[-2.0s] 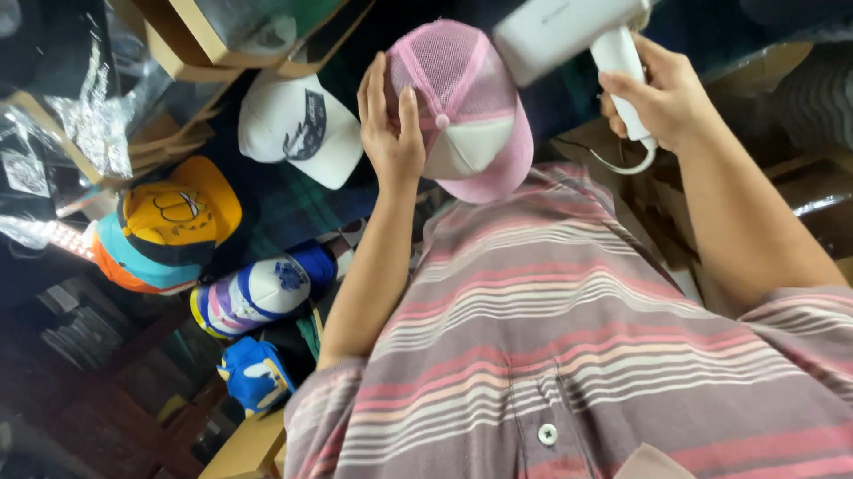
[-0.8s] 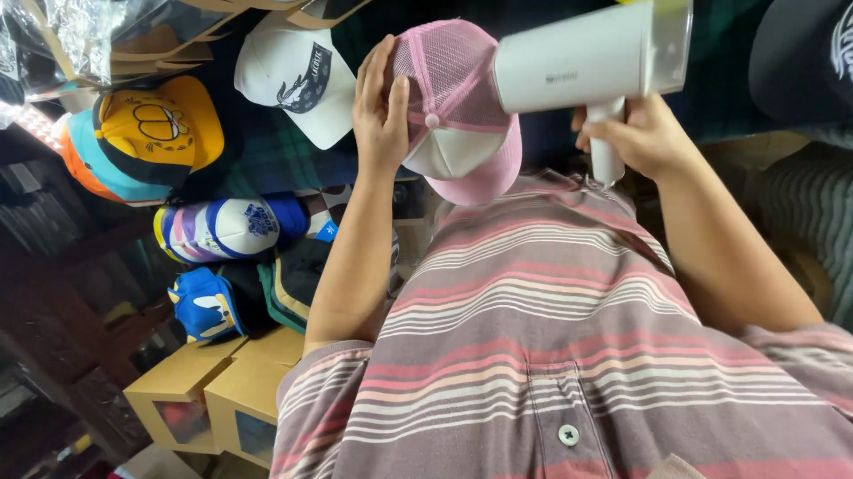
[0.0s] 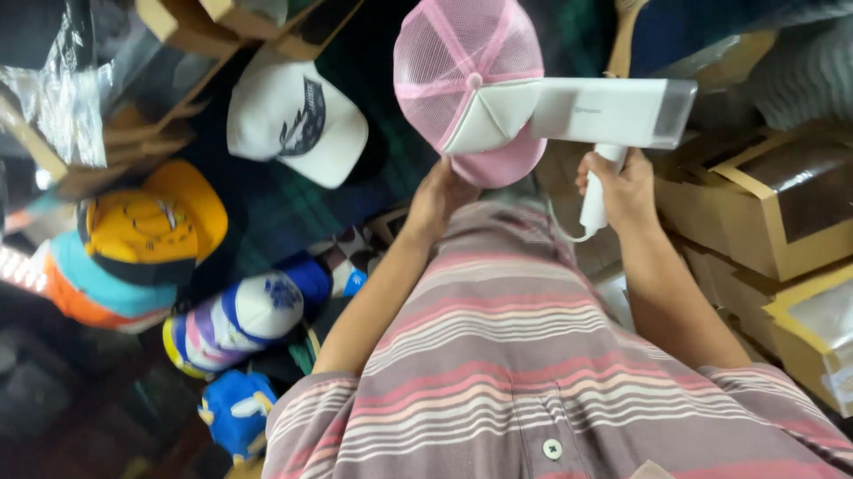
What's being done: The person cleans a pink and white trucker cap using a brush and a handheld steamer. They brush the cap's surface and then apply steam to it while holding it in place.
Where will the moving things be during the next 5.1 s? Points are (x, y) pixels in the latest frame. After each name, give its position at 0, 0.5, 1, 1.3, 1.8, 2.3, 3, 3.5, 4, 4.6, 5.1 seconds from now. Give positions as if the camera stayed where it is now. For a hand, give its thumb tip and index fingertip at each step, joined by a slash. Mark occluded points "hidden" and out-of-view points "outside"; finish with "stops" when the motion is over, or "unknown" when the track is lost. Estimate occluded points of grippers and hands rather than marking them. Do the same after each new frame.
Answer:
white handheld steamer: (612, 117) (580, 168) (590, 162) (541, 185) (530, 193) (456, 209) (583, 179) (610, 114) (631, 2) outside outside
left hand: (447, 148)/(465, 144) (435, 139)/(469, 138) (435, 139)/(469, 139) (435, 140)/(469, 138) (434, 144)/(466, 141) (431, 151)/(470, 150) (432, 143)/(462, 153) (437, 148)/(466, 156) (434, 133)/(464, 117) (442, 146)/(463, 125) (440, 146)/(459, 124)
right hand: (587, 154)/(592, 156) (545, 204)/(551, 235) (551, 202)/(557, 228) (531, 224)/(540, 243) (528, 211)/(548, 222) (476, 236)/(491, 225) (551, 210)/(557, 236) (581, 160)/(589, 162) (611, 70)/(611, 65) (608, 24)/outside (511, 6)/outside

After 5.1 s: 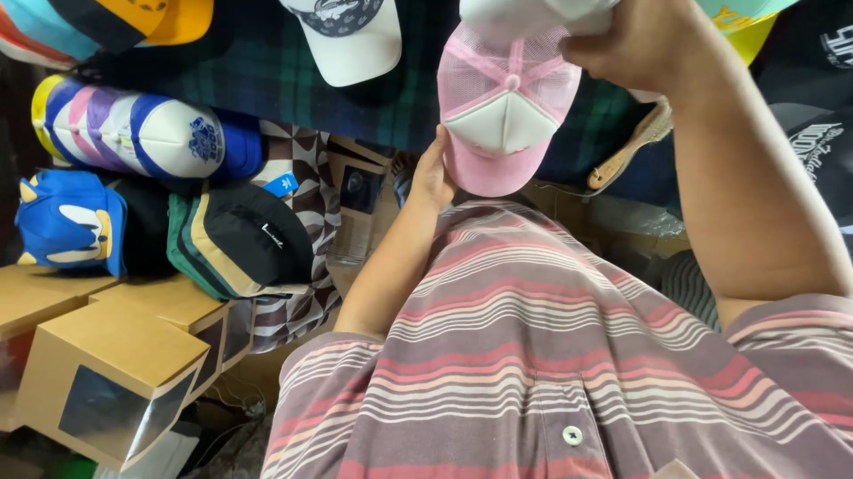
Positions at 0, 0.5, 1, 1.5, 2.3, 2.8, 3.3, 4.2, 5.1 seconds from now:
pink and white trucker cap: (507, 106) (512, 97) (501, 99) (502, 101) (489, 109) (498, 111) (505, 101) (512, 102) (513, 98)
white handheld steamer: (540, 13) (662, 80) (607, 78) (614, 78) (623, 84) (536, 43) (573, 80) (627, 133) (628, 101)
left hand: (441, 126)/(467, 124) (453, 132)/(458, 129) (444, 134)/(450, 132) (442, 126)/(450, 128) (440, 128)/(449, 134) (434, 136)/(443, 139) (430, 139)/(437, 146) (445, 141)/(449, 142) (471, 77)/(454, 42)
right hand: (573, 59)/(588, 30) (615, 113)/(614, 107) (568, 102)/(566, 105) (569, 106)/(579, 102) (620, 148)/(646, 148) (577, 94)/(607, 58) unknown

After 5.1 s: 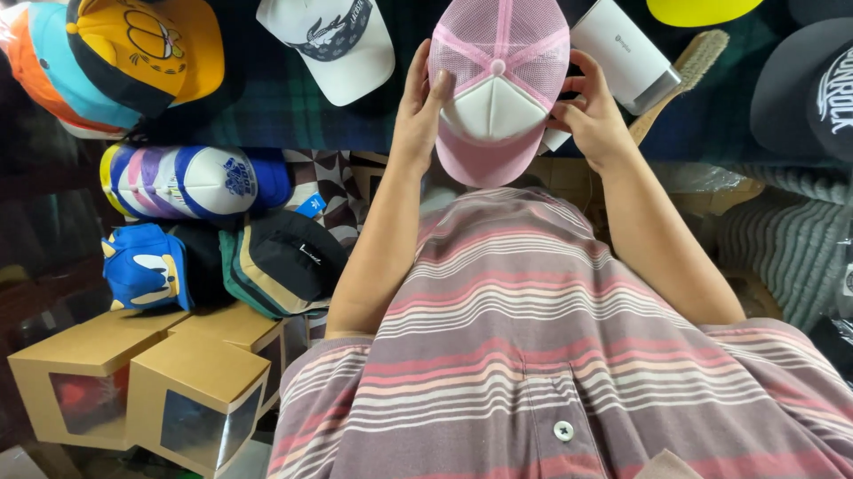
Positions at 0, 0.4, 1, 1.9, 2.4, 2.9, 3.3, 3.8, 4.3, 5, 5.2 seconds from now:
white cap with dark logo band: (329, 40) (329, 40) (329, 40) (339, 41) (348, 51) (351, 58) (359, 42) (351, 73) (352, 57) (339, 40) (343, 37)
left hand: (445, 74)/(428, 43) (439, 81)/(421, 52) (424, 57)/(426, 24) (358, 102)/(367, 104) (295, 85)/(302, 85) (312, 28)/(315, 5) (318, 4)/outside (298, 60)/(309, 55) (307, 2)/outside (274, 32)/(266, 14) (336, 107)/(328, 117)
right hand: (554, 105)/(565, 56) (560, 104)/(559, 49) (552, 50)/(552, 2) (467, 191)/(472, 201) (411, 147)/(421, 119) (406, 124)/(404, 122) (396, 128)/(397, 117) (382, 159)/(390, 133) (516, 124)/(512, 91) (596, 138)/(584, 126) (581, 143)/(569, 131)

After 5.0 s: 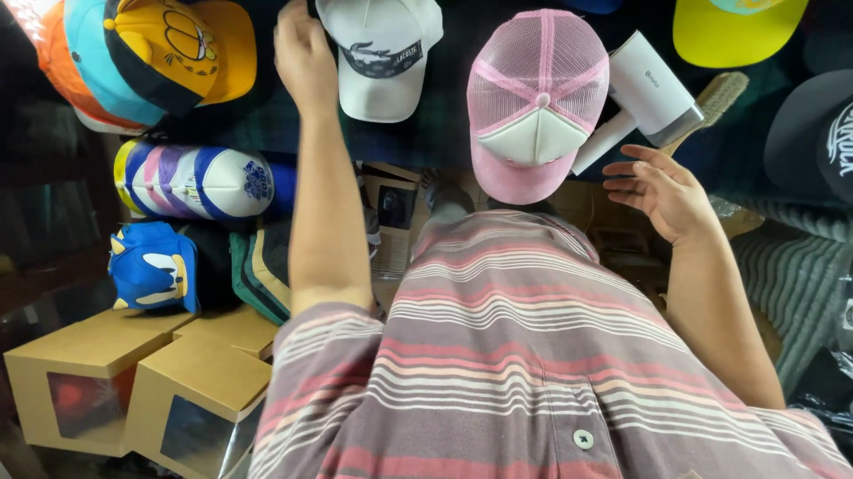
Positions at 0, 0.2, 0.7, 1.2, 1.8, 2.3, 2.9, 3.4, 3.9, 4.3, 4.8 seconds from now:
white cap with dark logo band: (380, 51) (379, 47) (370, 32) (364, 30) (373, 28) (371, 37) (384, 43) (389, 45) (402, 41) (376, 39) (383, 29)
left hand: (321, 39)/(314, 21) (370, 116)/(358, 125) (376, 96)/(371, 92) (382, 98)/(381, 104) (373, 89)/(377, 93) (399, 101)/(405, 108) (401, 107)/(406, 117) (395, 108)/(396, 109) (403, 107)/(404, 106) (376, 104)/(375, 101) (366, 84)/(367, 85)
right hand: (637, 163)/(622, 151) (617, 167)/(604, 154) (594, 158)/(586, 149) (587, 150)/(582, 140) (594, 134)/(599, 123) (592, 121)/(596, 113) (610, 103)/(603, 89) (603, 108)/(598, 96) stops

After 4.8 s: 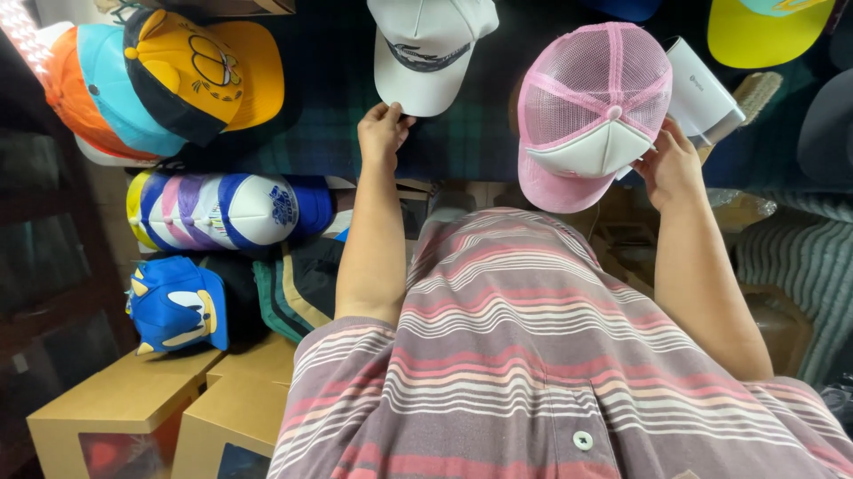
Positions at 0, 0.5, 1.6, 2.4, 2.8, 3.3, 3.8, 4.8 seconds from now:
pink and white trucker cap: (592, 114) (592, 114) (592, 114) (592, 114) (592, 114) (613, 115) (606, 122) (572, 123)
white cap with dark logo band: (426, 48) (420, 53) (402, 58) (399, 53) (392, 52) stops
left hand: (397, 103)/(395, 103) (410, 118)/(408, 124) (436, 117)/(439, 122) (425, 116)/(421, 121) (474, 131)/(470, 134) (565, 83)/(560, 47) (597, 61)/(608, 30) (507, 147)/(524, 152)
right hand: (655, 122)/(647, 110) (652, 126)/(647, 108) (650, 122)/(642, 109) (620, 145)/(616, 138) (618, 157)/(612, 144) (689, 93)/(689, 45) (640, 79)/(646, 29) (704, 166)/(737, 141)

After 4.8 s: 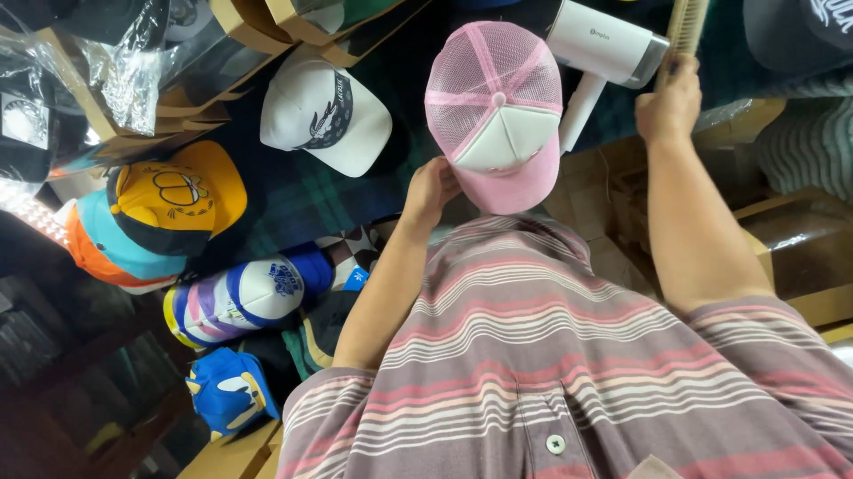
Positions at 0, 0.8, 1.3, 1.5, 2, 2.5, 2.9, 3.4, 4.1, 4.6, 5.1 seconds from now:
wooden brush: (682, 37) (525, 41) (436, 227) (390, 128) (580, 110) (557, 44) (545, 222) (577, 83) (470, 198) (667, 116) (682, 47)
left hand: (444, 160)/(464, 158) (468, 172)/(469, 168) (475, 183)/(470, 167) (477, 183)/(471, 169) (470, 185)/(468, 179) (471, 186)/(473, 169) (473, 186)/(473, 173) (470, 187)/(472, 174) (395, 157)/(437, 172) (415, 157)/(444, 167) (422, 138)/(421, 122)
right hand: (658, 99)/(681, 62) (590, 77)/(574, 66) (467, 199)/(465, 209) (419, 98)/(425, 109) (600, 144)/(590, 125) (561, 62)/(551, 40) (554, 250)/(558, 224) (572, 125)/(578, 98) (502, 216)/(493, 210) (655, 133)/(648, 134) (626, 77)/(615, 79)

